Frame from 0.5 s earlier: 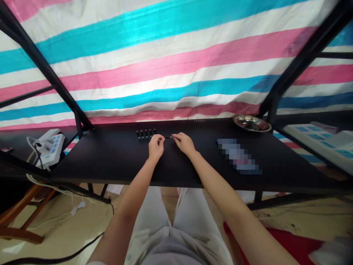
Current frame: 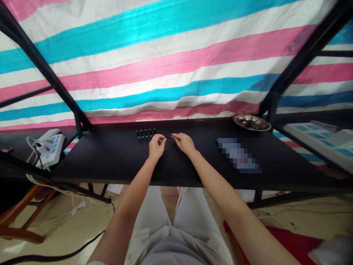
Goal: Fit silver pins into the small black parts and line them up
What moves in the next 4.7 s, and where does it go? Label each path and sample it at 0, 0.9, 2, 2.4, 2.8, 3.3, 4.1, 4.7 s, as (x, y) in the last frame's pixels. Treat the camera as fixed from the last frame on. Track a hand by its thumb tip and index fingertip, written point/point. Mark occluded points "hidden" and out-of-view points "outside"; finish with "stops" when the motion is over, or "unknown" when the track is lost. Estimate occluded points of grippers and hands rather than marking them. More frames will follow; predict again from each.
small black part with silver pin: (168, 137) (168, 136) (169, 137) (166, 137) (159, 130) stops
left hand: (165, 139)/(164, 139) (164, 138)/(164, 136) (167, 140)/(166, 138) (165, 138)/(163, 137) (145, 134)/(148, 135) (146, 134)/(149, 135) (169, 148)/(169, 142) (170, 148)/(170, 141)
right hand: (174, 138)/(171, 135) (174, 137)/(171, 135) (171, 140)/(167, 135) (166, 139)/(165, 136) (159, 133)/(160, 133) (159, 135)/(160, 135) (176, 145)/(174, 139) (176, 145)/(175, 139)

